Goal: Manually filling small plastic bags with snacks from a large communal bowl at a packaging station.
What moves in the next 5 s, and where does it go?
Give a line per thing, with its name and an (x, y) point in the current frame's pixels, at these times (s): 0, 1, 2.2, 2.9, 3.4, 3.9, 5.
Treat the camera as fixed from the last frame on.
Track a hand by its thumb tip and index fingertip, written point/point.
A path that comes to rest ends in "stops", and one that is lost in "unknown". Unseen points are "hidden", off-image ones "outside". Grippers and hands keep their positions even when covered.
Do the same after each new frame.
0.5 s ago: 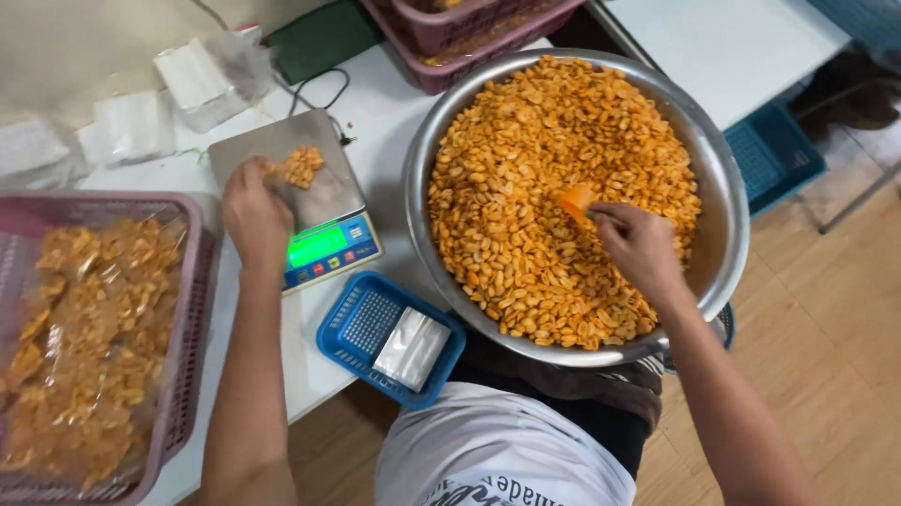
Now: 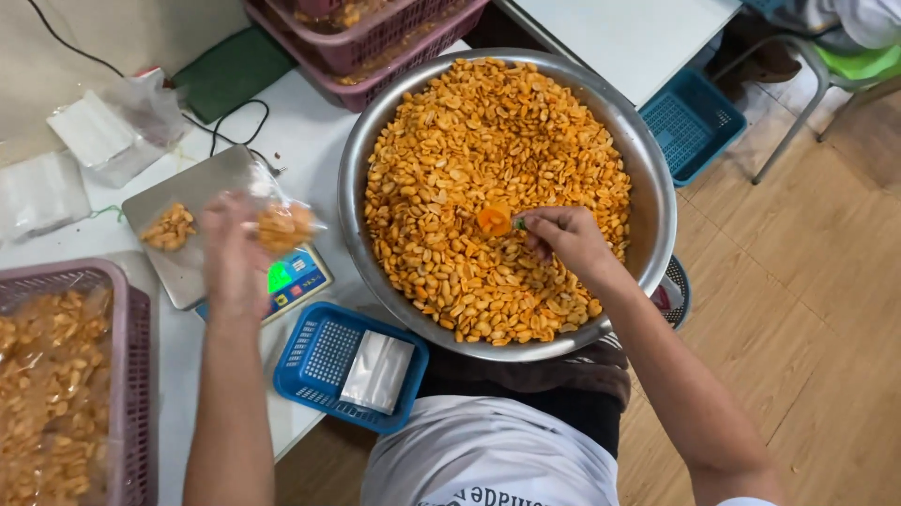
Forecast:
small orange scoop: (496, 221) (535, 209) (506, 228) (497, 187) (508, 186) hidden (512, 203)
small clear bag of snacks: (284, 225) (0, 420) hidden hidden hidden hidden hidden
small clear plastic bag: hidden hidden (400, 269) (466, 216) (500, 221) (493, 222) hidden
left hand: (228, 203)/(231, 194) (87, 414)/(56, 427) (414, 269)/(414, 276) (478, 224)/(474, 226) (508, 244)/(510, 211) (501, 249)/(499, 198) (261, 178)/(261, 178)
right hand: (533, 223)/(521, 219) (560, 227)/(550, 218) (522, 223)/(509, 226) (534, 204)/(519, 198) (545, 207)/(530, 194) (532, 241)/(521, 237) (540, 218)/(530, 211)

